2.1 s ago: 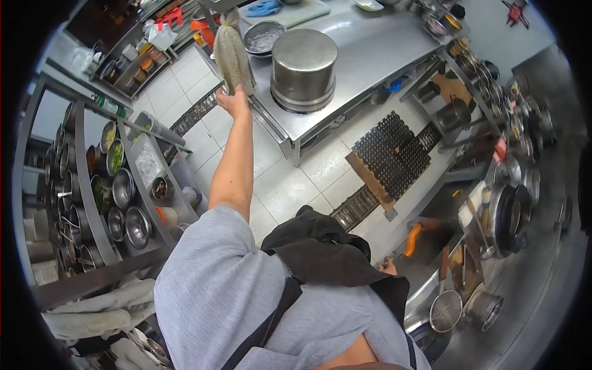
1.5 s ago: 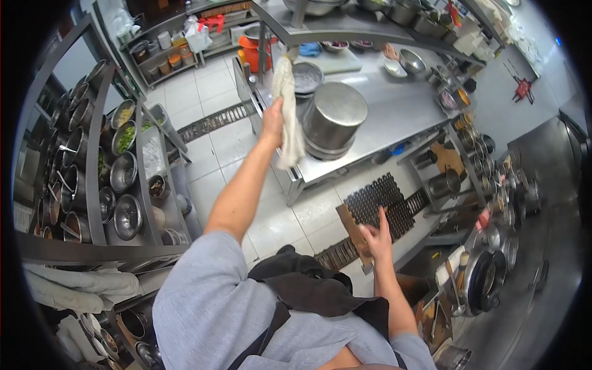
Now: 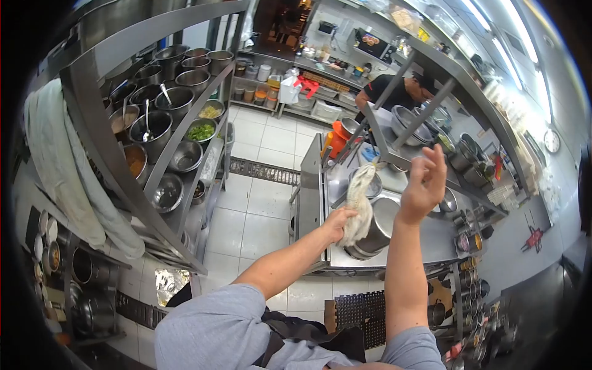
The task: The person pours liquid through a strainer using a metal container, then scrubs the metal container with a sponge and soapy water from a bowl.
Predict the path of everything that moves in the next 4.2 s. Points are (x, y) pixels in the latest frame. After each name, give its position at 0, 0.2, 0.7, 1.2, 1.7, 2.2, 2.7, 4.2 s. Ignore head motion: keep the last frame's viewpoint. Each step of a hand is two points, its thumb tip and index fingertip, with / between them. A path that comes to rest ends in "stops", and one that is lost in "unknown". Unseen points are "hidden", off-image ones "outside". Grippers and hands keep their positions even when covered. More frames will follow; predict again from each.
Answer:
off-white towel: (358, 203) (371, 191) (376, 200) (356, 196) (356, 196) (356, 196) (371, 193) (395, 217)
deep steel pot: (377, 228) (377, 228) (377, 228) (377, 228) (377, 228) (377, 228) (377, 228) (424, 302)
left hand: (358, 212)/(364, 206) (362, 191)/(385, 199) (361, 213)/(381, 223) (281, 264)/(280, 267) (303, 249)/(302, 249) (352, 265)/(350, 260) (348, 217)/(347, 219) (428, 282)/(423, 283)
right hand: (414, 160)/(429, 144) (377, 157)/(395, 142) (385, 212)/(386, 206) (349, 281)/(348, 268) outside (349, 366)/(350, 362) (366, 349)/(366, 345) (403, 348)/(406, 347)

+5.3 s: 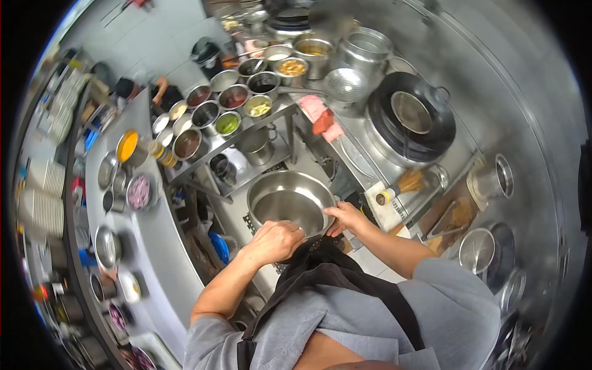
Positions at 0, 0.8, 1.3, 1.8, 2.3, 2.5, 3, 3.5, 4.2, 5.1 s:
deep steel pot: (290, 204) (354, 118) (374, 102) (341, 106) (305, 76) (320, 59) (374, 39) (374, 62) (369, 62) (369, 62)
fine mesh strainer with metal handle: (411, 113) (411, 113) (411, 113) (411, 113) (463, 99) (486, 108) (462, 157) (461, 159) (465, 148) (475, 153)
left hand: (302, 242)/(294, 241) (323, 103)/(325, 94) (346, 72)/(346, 67) (307, 79)/(309, 72) (276, 59)/(279, 57) (290, 44)/(291, 44) (354, 38)/(352, 37) (351, 54)/(349, 54) (303, 30)/(298, 33) (297, 44)/(296, 45)
right hand: (325, 208)/(323, 212) (457, 187)/(461, 182) (444, 243)/(447, 244) (413, 142)/(404, 144) (435, 129)/(444, 130) (460, 141)/(469, 139) (442, 184)/(447, 181) (437, 184)/(441, 184) (441, 173)/(446, 172) (452, 186)/(459, 185)

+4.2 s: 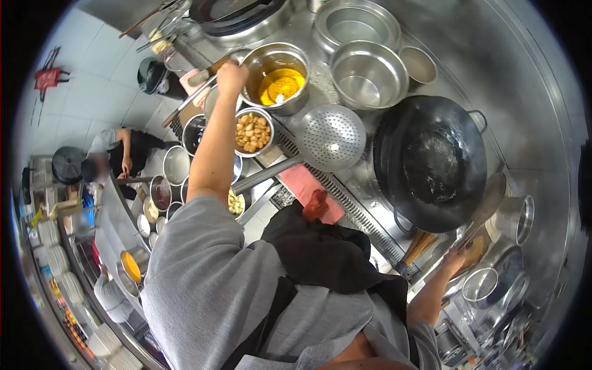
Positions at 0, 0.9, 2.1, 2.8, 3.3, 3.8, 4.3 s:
deep steel pot: (277, 79) (283, 76) (289, 34) (313, 34) (311, 31) (308, 25) (310, 23)
fine mesh strainer with metal handle: (491, 197) (499, 202) (387, 80) stops
left hand: (245, 63)/(238, 67) (245, 78)/(245, 76) (249, 15)/(249, 15) outside outside outside outside
right hand: (454, 250)/(461, 243) (464, 257)/(472, 252) (448, 189)/(453, 169) (438, 176)/(438, 167) (437, 177)/(439, 164) (438, 177)/(440, 166) (441, 174)/(440, 161)

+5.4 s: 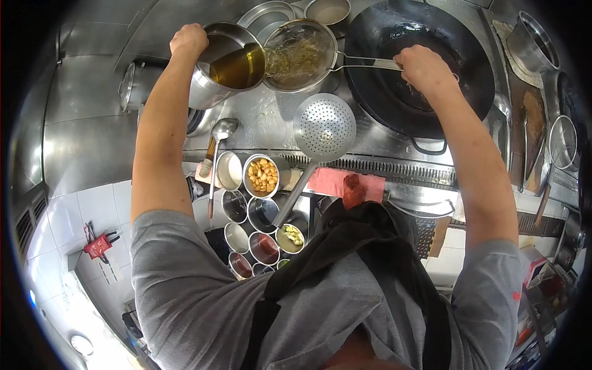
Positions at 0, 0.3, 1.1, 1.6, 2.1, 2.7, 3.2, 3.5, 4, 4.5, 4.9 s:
deep steel pot: (225, 64) (227, 61) (234, 49) (223, 52) (207, 81) (289, 142) (303, 127) (331, 137) (400, 123) (466, 122) (469, 146)
fine mesh strainer with metal handle: (300, 55) (298, 56) (298, 56) (296, 56) outside (467, 21) hidden hidden hidden hidden hidden
left hand: (198, 36)/(196, 34) (202, 30)/(202, 29) (223, 8)/(221, 11) (201, 17)/(200, 17) (158, 103)/(158, 105) (231, 172)/(228, 177) (246, 168)/(243, 174) (266, 165)/(269, 158) (326, 184)/(312, 190) (263, 78)/(266, 86) (257, 87)/(261, 91)
right hand: (411, 70)/(401, 63) (411, 67)/(401, 62) (410, 72)/(407, 67) (405, 77)/(403, 72) (428, 38)/(426, 29) (530, 95)/(526, 92) (563, 104)/(563, 93) (545, 97)/(544, 88) (489, 141)/(484, 113) (518, 173)/(518, 153) (516, 199)/(516, 180)

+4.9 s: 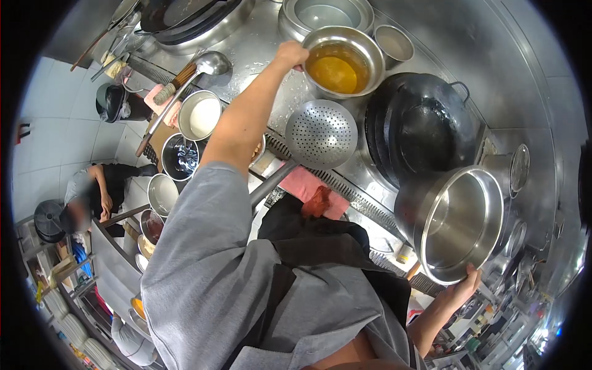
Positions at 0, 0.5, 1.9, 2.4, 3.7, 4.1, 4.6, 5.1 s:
deep steel pot: (342, 63) (296, 64) stops
deep steel pot: (453, 224) (444, 214) (446, 201) (449, 207) (450, 197) (459, 223) (459, 264) (462, 249)
left hand: (304, 55)/(301, 60) (259, 70)/(257, 70) (249, 71)/(247, 71) (235, 75)/(235, 75) (231, 65)/(230, 70) (305, 138)/(301, 137) (354, 179)/(350, 162) (253, 65)/(247, 72)
right hand: (471, 266)/(472, 256) (467, 253)/(468, 242) (472, 238)/(470, 232) (473, 242)/(471, 236) (475, 233)/(474, 228) (481, 266)/(479, 261) (466, 300)/(466, 294) (470, 285)/(469, 280)

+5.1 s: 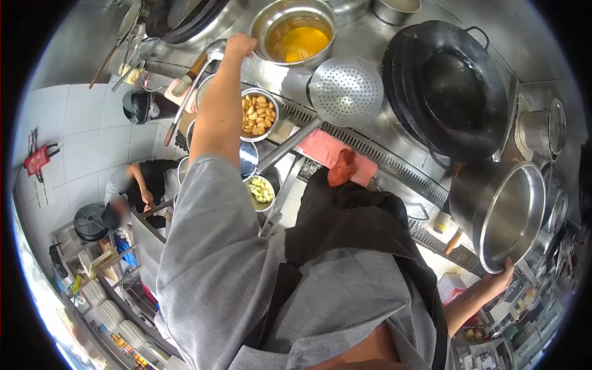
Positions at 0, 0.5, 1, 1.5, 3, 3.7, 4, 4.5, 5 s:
deep steel pot: (294, 33) (277, 43) (258, 53) (258, 53) hidden hidden hidden hidden hidden
deep steel pot: (501, 215) (498, 213) (494, 222) (492, 240) (461, 321) (486, 318) (498, 307) (526, 294) (541, 270)
left hand: (253, 41)/(250, 48) (241, 58)/(240, 59) (231, 79)/(236, 80) (232, 84)/(235, 86) (471, 283)/(472, 281) (471, 330)/(474, 328) (503, 306)/(505, 302) (536, 290)/(535, 289) (549, 265)/(549, 264)
right hand: (510, 260)/(509, 254) (509, 255)/(509, 253) (506, 263)/(503, 256) (497, 281)/(496, 274) (444, 340)/(445, 337) (475, 328)/(473, 324) (493, 323)/(491, 321) (433, 326)/(427, 328) (491, 324)/(488, 324)

